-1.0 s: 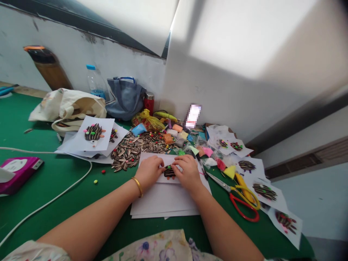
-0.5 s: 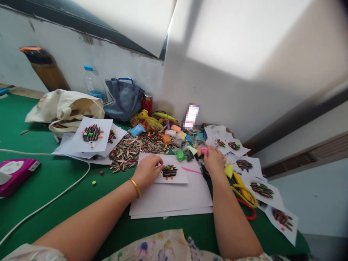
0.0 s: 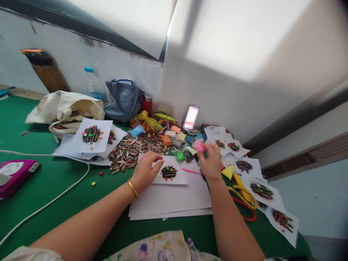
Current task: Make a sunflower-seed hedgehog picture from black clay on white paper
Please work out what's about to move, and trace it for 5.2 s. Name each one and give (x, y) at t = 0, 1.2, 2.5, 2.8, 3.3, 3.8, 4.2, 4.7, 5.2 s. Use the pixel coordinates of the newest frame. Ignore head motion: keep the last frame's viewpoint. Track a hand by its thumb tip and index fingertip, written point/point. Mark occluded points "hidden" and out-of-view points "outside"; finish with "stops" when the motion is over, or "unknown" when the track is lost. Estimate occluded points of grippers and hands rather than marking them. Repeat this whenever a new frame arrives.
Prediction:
bag of pink clay: (200, 146) (171, 170) (185, 161) (193, 162) (201, 162) stops
pink plastic sculpting tool: (191, 171) (191, 171) (191, 171) (191, 171) (186, 167) (183, 168) (183, 168) (185, 169) (188, 170)
small pink clay ball: hidden hidden (162, 155) (159, 155) (158, 157) hidden hidden hidden (168, 166)
left hand: (163, 161)/(162, 161) (169, 171)/(168, 172) (161, 156)/(162, 153) (160, 155)/(159, 158) (161, 154)/(159, 161) (159, 169)/(162, 169) (160, 167)/(161, 169) (169, 166)/(167, 173) (170, 167)/(169, 167)
right hand: (202, 153)/(201, 146) (172, 172)/(169, 170) (185, 163)/(183, 156) (197, 163)/(193, 159) (184, 163)/(180, 157) (179, 164)/(176, 161) (179, 165)/(175, 162) (171, 170)/(168, 168) (186, 164)/(185, 171)

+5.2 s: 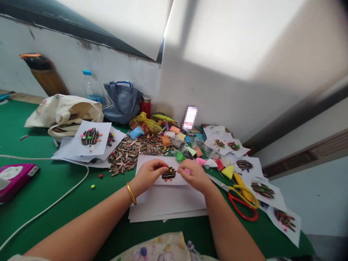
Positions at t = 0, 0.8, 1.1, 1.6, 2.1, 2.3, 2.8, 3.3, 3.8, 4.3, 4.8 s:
left hand: (169, 168)/(168, 168) (166, 162)/(168, 162) (157, 155)/(168, 160) (140, 150)/(161, 150) (139, 151)/(161, 150) (141, 151)/(160, 150) (141, 151)/(161, 150) (140, 151)/(160, 150) (142, 150)/(161, 150) (169, 167)/(171, 167) (170, 167)/(170, 174)
right hand: (185, 165)/(184, 172) (167, 171)/(167, 173) (167, 173)/(162, 171) (147, 198)/(146, 173) (148, 199)/(145, 176) (149, 196)/(146, 176) (150, 193)/(148, 173) (151, 192)/(147, 174) (159, 181)/(150, 177) (170, 171)/(168, 169) (169, 172)/(167, 168)

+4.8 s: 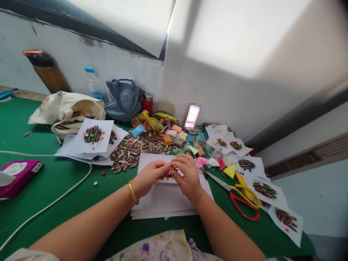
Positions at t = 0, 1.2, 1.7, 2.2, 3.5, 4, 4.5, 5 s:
bag of peach clay: (200, 150) (200, 150) (200, 150) (200, 150) (200, 151) (179, 153) (170, 161) (168, 169)
small pink clay ball: (171, 167) (170, 175) (169, 175) hidden (171, 175) stops
left hand: (172, 166)/(173, 173) (168, 177)/(166, 176) (167, 177)/(164, 176) (167, 176)/(164, 176) (166, 170)/(164, 172) (166, 163)/(167, 160) (167, 164)/(170, 159) (167, 166)/(168, 166)
right hand: (172, 170)/(169, 166) (173, 176)/(173, 175) (172, 175)/(172, 175) (171, 176)/(171, 174) (204, 149)/(201, 153) (185, 160)/(185, 153) (176, 167)/(172, 156) (174, 170)/(169, 164)

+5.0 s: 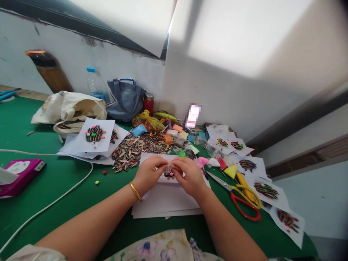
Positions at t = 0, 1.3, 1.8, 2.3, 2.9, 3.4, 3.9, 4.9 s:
bag of peach clay: (169, 168) (172, 166) (172, 165) (170, 170) (171, 170) (172, 167) (175, 165) (191, 153)
left hand: (168, 166)/(169, 166) (169, 165)/(170, 165) (169, 164)/(169, 163) (170, 167)/(172, 168) (169, 165)/(169, 167) (167, 162)/(165, 166) (166, 161)/(168, 157) (168, 160)/(166, 159)
right hand: (175, 169)/(170, 164) (179, 166)/(175, 163) (177, 166)/(174, 163) (173, 172)/(171, 167) (175, 169)/(175, 167) (177, 167)/(176, 166) (177, 165)/(177, 165) (193, 153)/(193, 152)

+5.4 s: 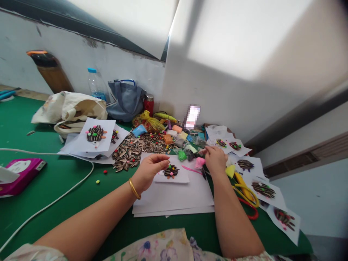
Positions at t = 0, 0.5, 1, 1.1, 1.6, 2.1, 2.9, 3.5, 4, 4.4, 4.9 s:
small peach clay ball: (168, 159) (170, 164) (172, 165) (173, 166) (173, 166) (174, 166) hidden hidden hidden hidden hidden
left hand: (170, 162)/(169, 159) (172, 163)/(168, 169) (173, 163)/(174, 173) (173, 165)/(173, 172) (173, 166)/(174, 170) (175, 170)/(173, 173) (151, 150)/(168, 153) (142, 148)/(161, 148) stops
right hand: (208, 151)/(205, 148) (175, 169)/(172, 162) (175, 169)/(172, 169) (174, 169)/(171, 168) (176, 167)/(172, 167) (177, 165)/(171, 165) (163, 178)/(157, 172) (155, 192)/(153, 171) stops

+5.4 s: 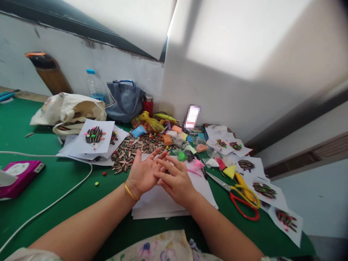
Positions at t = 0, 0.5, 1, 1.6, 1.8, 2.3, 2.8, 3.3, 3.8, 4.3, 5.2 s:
bag of pink clay: (198, 165) (198, 165) (198, 165) (198, 165) (198, 165) (198, 165) (198, 164) (188, 164) (173, 170) (191, 157) (203, 156)
pink plastic sculpting tool: (194, 173) (194, 173) (194, 173) (194, 173) (194, 173) (194, 173) (194, 173) (194, 173) (194, 173) (194, 173) (187, 169)
small peach clay ball: (155, 174) (181, 161) (177, 167) (176, 168) (176, 168) (177, 167) hidden hidden hidden hidden hidden
left hand: (142, 149)/(160, 149) (145, 147)/(156, 147) (150, 150)/(157, 151) (156, 154)/(160, 155) (158, 155)/(161, 156) (157, 155)/(160, 156) (156, 154)/(159, 155) (171, 166)/(171, 158) (175, 167)/(175, 168) (165, 158)/(165, 154) (160, 156)/(160, 154)
right hand: (158, 185)/(153, 176) (184, 162)/(181, 162) (180, 167)/(176, 167) (179, 168)/(176, 168) (179, 168)/(176, 168) (180, 165)/(176, 165) (198, 161)/(198, 157) (187, 161)/(187, 158) (174, 167)/(171, 166) (193, 156)/(190, 155) (189, 170)/(189, 171)

